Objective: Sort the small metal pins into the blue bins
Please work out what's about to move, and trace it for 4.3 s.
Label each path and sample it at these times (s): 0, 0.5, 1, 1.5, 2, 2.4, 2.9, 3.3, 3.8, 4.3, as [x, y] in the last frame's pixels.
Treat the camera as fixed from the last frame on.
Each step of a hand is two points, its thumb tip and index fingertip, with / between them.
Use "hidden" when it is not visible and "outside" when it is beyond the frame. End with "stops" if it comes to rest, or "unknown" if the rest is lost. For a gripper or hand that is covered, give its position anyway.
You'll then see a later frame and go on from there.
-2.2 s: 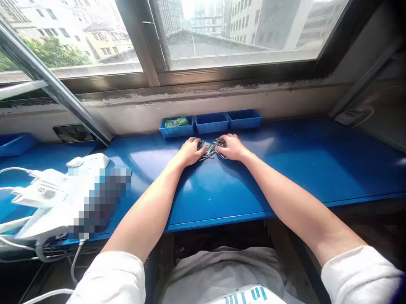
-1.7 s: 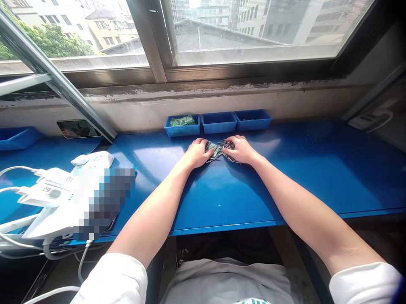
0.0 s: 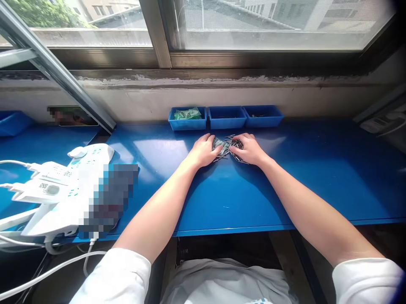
small green circuit board: [221, 145] [221, 145] [221, 145] [221, 145] [221, 145] [227, 134] [227, 134] [230, 136] [233, 137] [232, 140]
left hand: [222, 146]/[215, 136] [220, 143]/[213, 133] [223, 147]/[221, 138] [220, 142]/[225, 138] [227, 151]/[221, 143] [230, 142]/[225, 129] [226, 136]/[223, 133] [224, 133]/[221, 135] [219, 138]/[218, 137] [219, 139]/[220, 137]
right hand: [231, 147]/[232, 139] [231, 145]/[232, 137] [230, 145]/[229, 142] [231, 146]/[230, 143] [229, 148]/[226, 143] [234, 137]/[232, 136] [235, 137]/[233, 137] [235, 134]/[235, 143] [242, 141]/[239, 134] [241, 141]/[237, 141]

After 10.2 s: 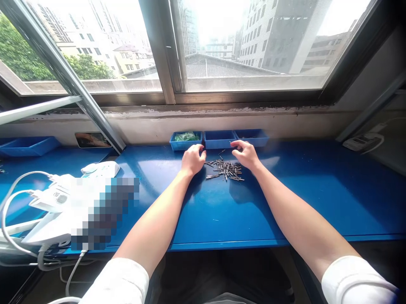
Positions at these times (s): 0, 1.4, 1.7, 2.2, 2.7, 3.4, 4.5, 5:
left hand: [205, 151]/[205, 148] [202, 156]/[204, 155] [203, 156]/[205, 155] [204, 156]/[206, 155] [207, 155]/[209, 153] [212, 154]/[213, 156] [201, 152]/[203, 150] [195, 152]/[195, 142]
right hand: [233, 151]/[230, 145] [231, 151]/[227, 147] [226, 156]/[219, 152] [229, 155]/[222, 151] [230, 156]/[224, 154] [220, 155]/[219, 156] [232, 152]/[236, 137] [237, 152]/[242, 137]

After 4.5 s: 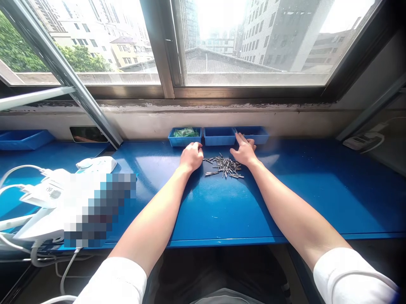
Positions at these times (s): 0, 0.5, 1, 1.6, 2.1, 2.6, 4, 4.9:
pile of small metal pins: [225, 166] [225, 166] [225, 166] [225, 166] [225, 166] [225, 166] [217, 167] [215, 163]
left hand: [200, 148]/[203, 146] [194, 148]/[194, 138] [194, 148]/[191, 137] [194, 148]/[194, 140] [195, 149]/[195, 140] [192, 151]/[190, 139] [200, 152]/[199, 155] [197, 144]/[198, 143]
right hand: [232, 149]/[236, 134] [237, 149]/[242, 134] [231, 151]/[234, 135] [224, 143]/[226, 132] [238, 137]/[244, 126] [237, 149]/[244, 134] [215, 183]/[213, 152] [215, 178]/[216, 152]

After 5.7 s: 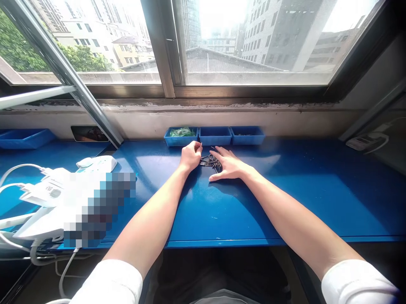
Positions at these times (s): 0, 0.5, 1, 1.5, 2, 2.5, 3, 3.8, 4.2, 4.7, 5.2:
left hand: [202, 147]/[203, 147] [209, 153]/[212, 145] [209, 149]/[206, 139] [201, 148]/[201, 144] [214, 160]/[211, 151] [215, 163]/[213, 152] [215, 154]/[214, 147] [215, 152]/[215, 153] [207, 152]/[207, 148] [206, 151]/[206, 149] [209, 153]/[210, 150]
right hand: [209, 177]/[210, 150] [215, 157]/[211, 148] [219, 155]/[216, 143] [238, 148]/[243, 130] [222, 152]/[220, 152] [221, 152]/[220, 154] [223, 147]/[221, 150] [219, 150]/[218, 151] [229, 143]/[226, 142] [225, 149]/[229, 132] [218, 155]/[218, 147]

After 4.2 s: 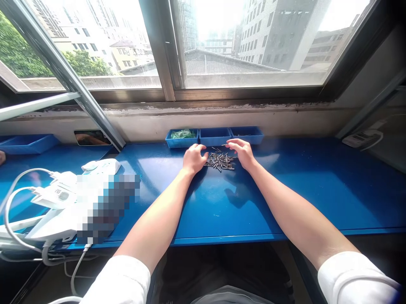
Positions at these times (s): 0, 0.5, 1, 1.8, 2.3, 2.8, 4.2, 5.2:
left hand: [208, 153]/[207, 149] [206, 152]/[207, 150] [210, 153]/[210, 151] [217, 161]/[216, 148] [216, 153]/[217, 153] [212, 152]/[214, 153] [205, 154]/[208, 154] [209, 157]/[210, 157]
right hand: [229, 144]/[226, 142] [225, 149]/[228, 133] [219, 155]/[218, 148] [217, 155]/[221, 156] [219, 149]/[223, 155] [222, 148]/[219, 149] [223, 153]/[223, 139] [219, 157]/[219, 156]

